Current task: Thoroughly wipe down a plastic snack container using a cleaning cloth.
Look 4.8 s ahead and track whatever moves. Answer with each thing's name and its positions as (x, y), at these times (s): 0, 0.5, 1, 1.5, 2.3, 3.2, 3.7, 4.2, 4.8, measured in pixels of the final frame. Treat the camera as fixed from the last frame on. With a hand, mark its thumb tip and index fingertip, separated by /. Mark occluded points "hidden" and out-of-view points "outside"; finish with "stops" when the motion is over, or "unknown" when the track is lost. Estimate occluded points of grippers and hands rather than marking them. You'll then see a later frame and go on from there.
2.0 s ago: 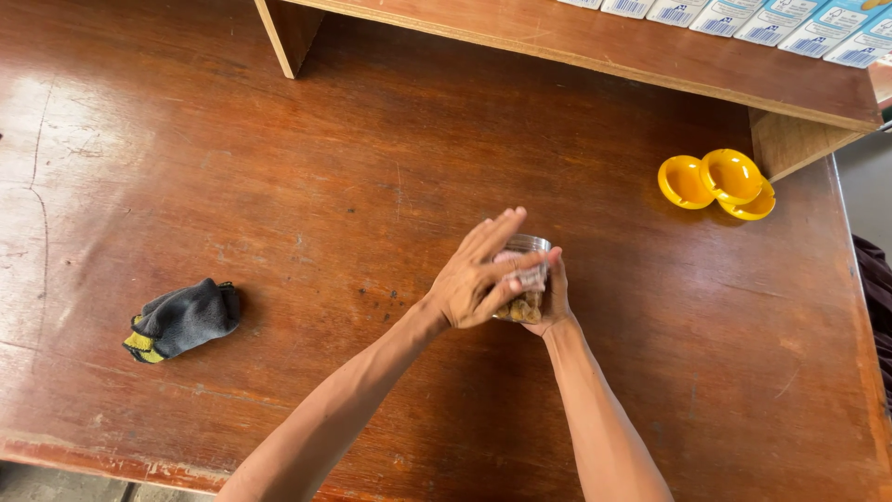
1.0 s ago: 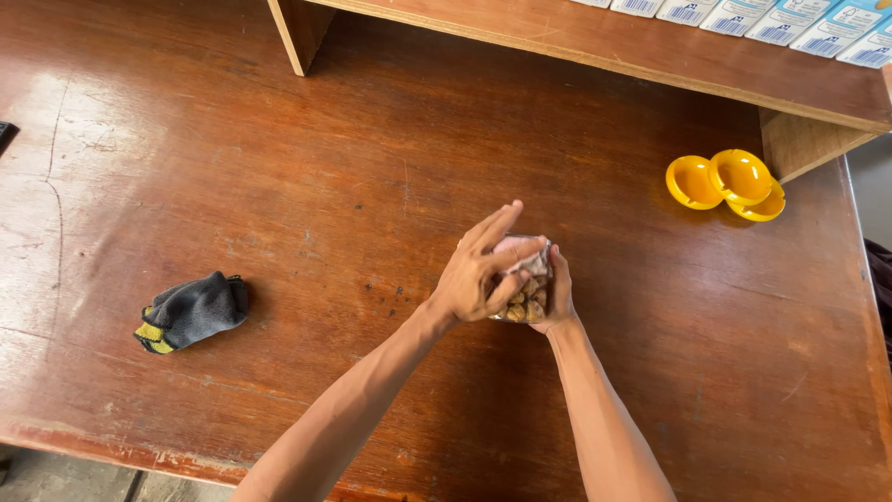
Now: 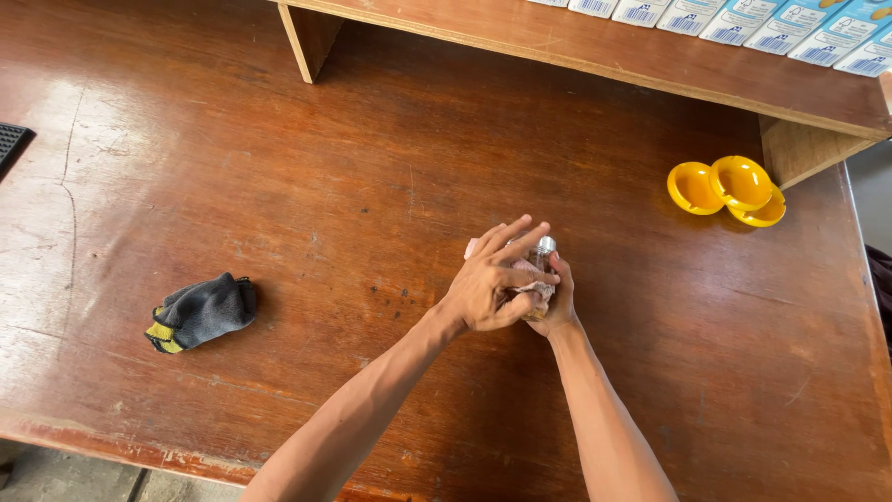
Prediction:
pale pink cleaning cloth: (524, 278) (526, 244) (521, 252) (527, 282) (523, 275) (524, 274) (519, 249) (527, 272) (528, 266)
left hand: (538, 300)/(556, 284) (534, 252)/(547, 218) (528, 262)/(546, 232) (537, 306)/(559, 289) (535, 298)/(556, 280) (536, 296)/(553, 279) (524, 255)/(532, 217) (532, 283)/(551, 256) (541, 276)/(546, 263)
right hand: (553, 255)/(517, 246) (553, 254)/(519, 250) (555, 255)/(520, 252) (566, 246)/(518, 240) (561, 243)/(511, 236) (565, 235)/(505, 236) (564, 251)/(515, 246) (566, 241)/(509, 245) (557, 243)/(519, 242)

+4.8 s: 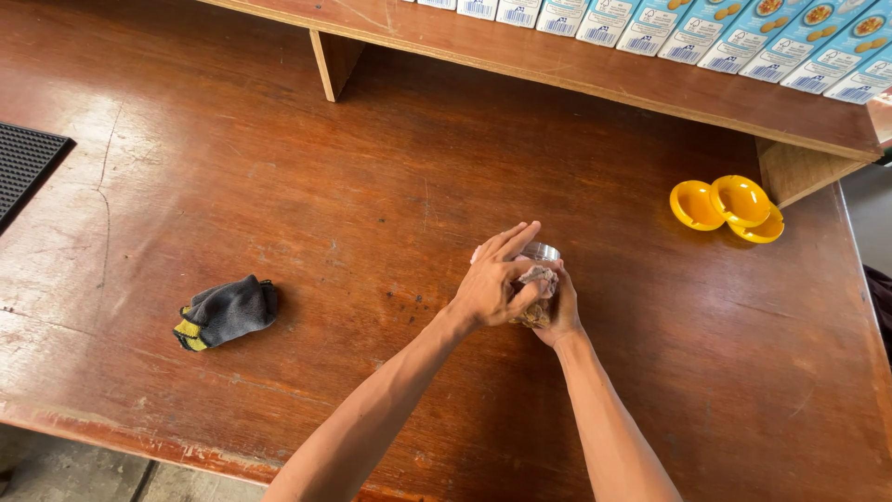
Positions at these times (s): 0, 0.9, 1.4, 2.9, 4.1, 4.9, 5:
clear plastic cookie jar: (537, 284) (529, 295) (524, 300) (528, 282) stops
pale pink cleaning cloth: (532, 279) (533, 264) (529, 255) (515, 254) (515, 248) (500, 265) (497, 268)
left hand: (545, 289)/(549, 277) (543, 276)/(550, 255) (536, 261)/(541, 238) (524, 263)/(521, 246) (549, 268)/(543, 254) (506, 277)/(496, 265) (503, 283)/(490, 269)
right hand: (559, 258)/(522, 257) (554, 265)/(522, 262) (553, 266)/(518, 260) (507, 312)/(534, 239) (500, 317)/(527, 270) (511, 320)/(536, 249) (511, 321)/(536, 249)

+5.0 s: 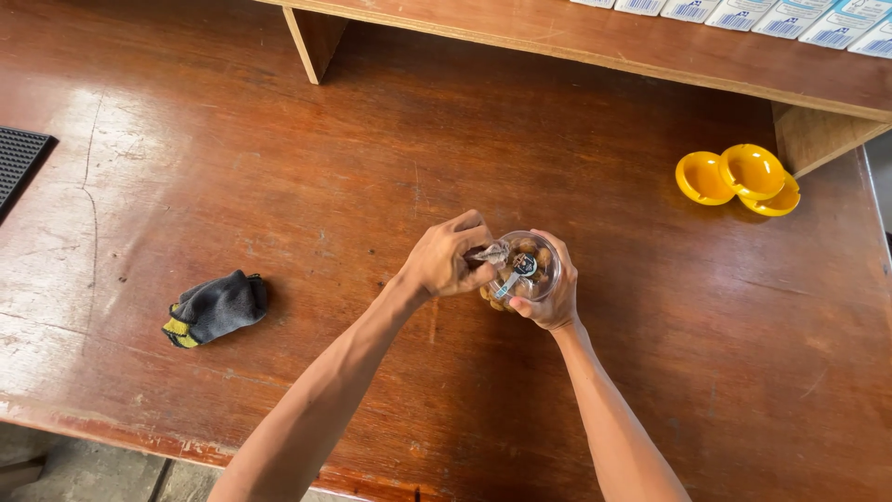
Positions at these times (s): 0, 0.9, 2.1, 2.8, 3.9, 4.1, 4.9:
clear plastic cookie jar: (520, 271) (516, 276) (518, 276) (511, 280) (498, 280) (502, 280) (508, 279)
pale pink cleaning cloth: (489, 254) (513, 234) (511, 228) (541, 242) (527, 238) (519, 233) (526, 233)
left hand: (496, 268)/(482, 255) (513, 247)/(511, 235) (515, 245)/(515, 233) (546, 256)/(546, 250) (532, 258)/(540, 246) (521, 251)/(525, 240) (533, 254)/(537, 242)
right hand: (504, 308)/(530, 233) (504, 308)/(530, 237) (507, 311)/(539, 239) (511, 307)/(520, 251) (529, 277)/(506, 249) (537, 270)/(508, 238) (551, 250)/(523, 238)

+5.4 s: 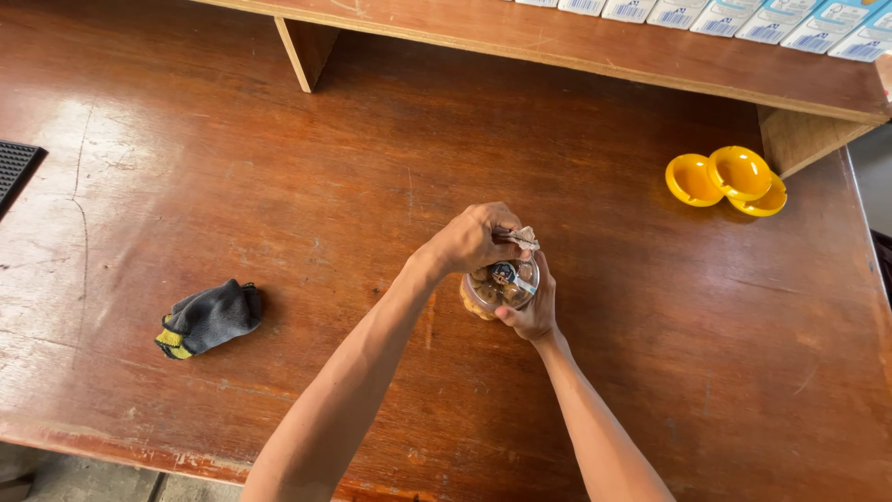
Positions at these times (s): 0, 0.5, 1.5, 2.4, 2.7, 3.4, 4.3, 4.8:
clear plastic cookie jar: (499, 282) (498, 281) (496, 280) (497, 284) (499, 284) (494, 273) (516, 272) (518, 278)
pale pink cleaning cloth: (517, 238) (517, 238) (518, 235) (529, 252) (535, 254) (485, 220) (482, 251) (527, 250)
left hand: (523, 253)/(521, 245) (520, 255)/(525, 244) (522, 255)/(528, 244) (530, 266)/(532, 256) (531, 270)/(536, 261) (474, 219)/(485, 232) (525, 264)/(537, 248) (527, 263)/(547, 229)
right hand: (488, 316)/(509, 248) (498, 310)/(498, 251) (496, 307)/(494, 251) (499, 302)/(493, 256) (501, 301)/(494, 251) (498, 300)/(504, 238) (547, 235)/(498, 232) (545, 234)/(501, 234)

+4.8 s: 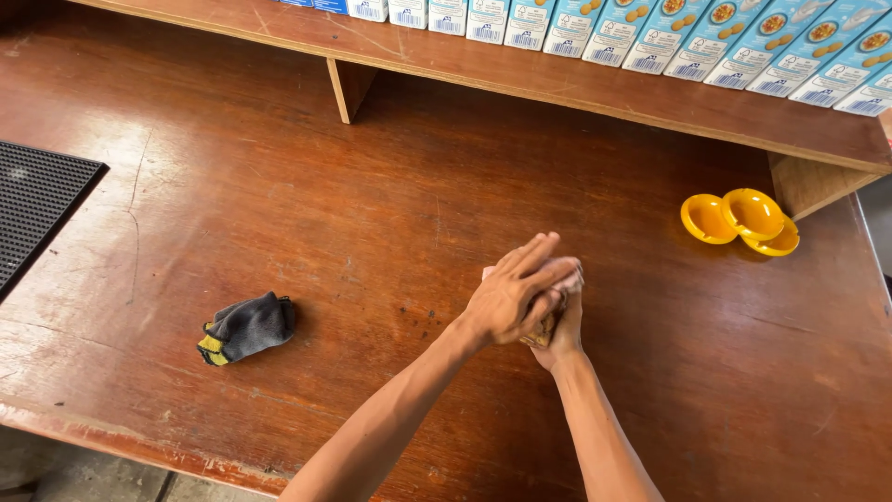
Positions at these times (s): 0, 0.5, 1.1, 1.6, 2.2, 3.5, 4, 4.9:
clear plastic cookie jar: (545, 310) (542, 304) (549, 284) (562, 273) (568, 272) (557, 287) (546, 277) (524, 294)
pale pink cleaning cloth: (557, 283) (553, 265) (515, 241) (528, 240) (534, 236) (542, 246) (530, 239) (544, 258)
left hand: (557, 295)/(577, 263) (548, 282)/(570, 257) (496, 246)/(510, 223) (516, 260)/(520, 227) (533, 267)/(523, 215) (552, 274)/(537, 224) (526, 259)/(530, 222) (552, 265)/(558, 248)
right hand: (574, 269)/(529, 266) (573, 267)/(526, 268) (598, 272)/(558, 257) (590, 270)/(561, 253) (602, 267)/(565, 250) (579, 266)/(554, 252) (529, 295)/(564, 250) (504, 312)/(531, 259)

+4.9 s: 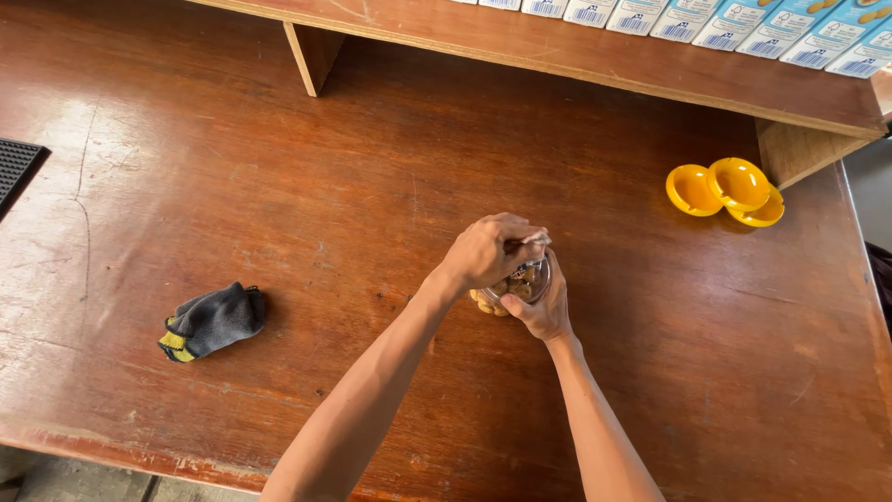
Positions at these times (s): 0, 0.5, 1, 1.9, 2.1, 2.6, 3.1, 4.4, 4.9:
pale pink cleaning cloth: (531, 241) (543, 254) (540, 254) (543, 258) (542, 253) (548, 264) (546, 259) (492, 241) (487, 243)
left hand: (540, 248)/(545, 230) (549, 267)/(561, 250) (545, 267)/(559, 251) (551, 273)/(562, 256) (552, 269)/(556, 253) (549, 273)/(563, 265) (552, 270)/(558, 260) (506, 257)/(508, 242) (503, 264)/(499, 248)
right hand: (491, 299)/(518, 242) (496, 306)/(517, 254) (498, 305)/(517, 254) (500, 304)/(518, 260) (496, 305)/(516, 260) (497, 306)/(512, 259) (499, 301)/(516, 258) (501, 308)/(514, 246) (502, 307)/(515, 245)

